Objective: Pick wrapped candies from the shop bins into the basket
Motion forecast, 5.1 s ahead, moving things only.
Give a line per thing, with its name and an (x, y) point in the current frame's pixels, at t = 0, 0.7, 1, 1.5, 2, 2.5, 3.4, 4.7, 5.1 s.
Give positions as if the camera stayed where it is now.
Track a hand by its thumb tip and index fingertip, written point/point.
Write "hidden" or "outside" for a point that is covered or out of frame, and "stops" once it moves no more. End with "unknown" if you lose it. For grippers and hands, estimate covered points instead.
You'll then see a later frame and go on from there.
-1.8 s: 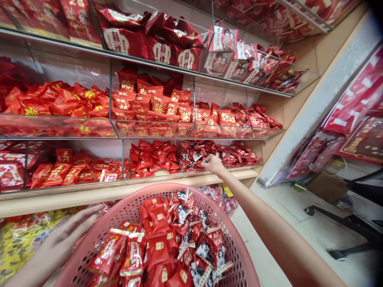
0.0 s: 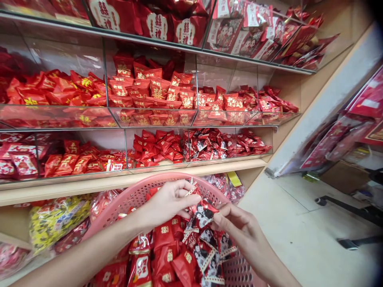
red candy with cartoon couple: (203, 214) (208, 234) (208, 234) (208, 234) hidden hidden hidden hidden hidden
red candy with cartoon couple: hidden hidden hidden hidden hidden hidden (213, 140) outside outside
left hand: (202, 197)/(196, 199) (198, 187)/(194, 185) (198, 195)/(197, 195) outside/(223, 277) (217, 276)/(218, 269) (123, 215)/(128, 208) (115, 221)/(121, 215) (114, 226)/(120, 215) (113, 227)/(119, 215)
right hand: (216, 215)/(216, 228) (222, 239)/(214, 216) (220, 247)/(213, 220) (228, 236)/(217, 221) (225, 183)/(219, 179) (198, 159)/(202, 160) (218, 137)/(217, 141) outside/(216, 282) (233, 282)/(219, 285)

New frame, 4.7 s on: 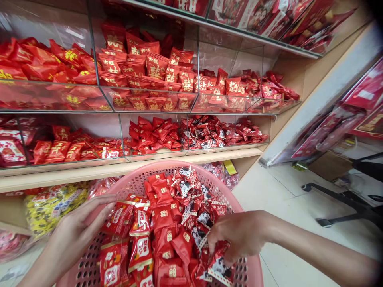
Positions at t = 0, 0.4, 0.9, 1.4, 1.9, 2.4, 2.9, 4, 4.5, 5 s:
red candy with cartoon couple: hidden hidden hidden hidden (209, 142) (192, 207) (196, 222) (195, 238) stops
left hand: (113, 211)/(118, 201) (112, 213)/(117, 201) (111, 213)/(117, 203) (112, 213)/(119, 205) (112, 213)/(118, 205) (170, 204)/(174, 192) (190, 204)/(182, 214) (182, 211)/(175, 217) (128, 212)/(130, 215) (88, 214)/(94, 206)
right hand: (231, 265)/(213, 257) (228, 256)/(215, 259) (207, 191)/(205, 195) (208, 141)/(206, 141) (209, 140)/(211, 143) (201, 199)/(203, 205) (211, 194)/(211, 200) (205, 145)/(205, 145) (197, 149)/(200, 149) (198, 139)/(203, 145)

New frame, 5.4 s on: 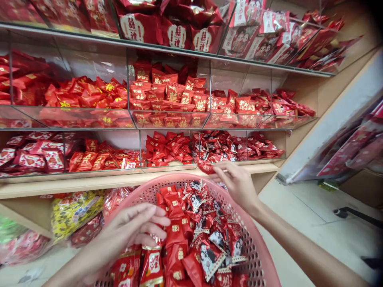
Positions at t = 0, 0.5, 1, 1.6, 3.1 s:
red candy with cartoon couple: (206, 167) (188, 212) (195, 201) (222, 212) (218, 231)
left hand: (151, 210)/(160, 218) (179, 209)/(180, 211) (189, 202)/(183, 211) (170, 202)/(172, 198) unknown
right hand: (216, 165)/(213, 168) (209, 245)/(191, 237) (208, 208)/(209, 217) (233, 205)/(238, 212) (216, 158)/(216, 158)

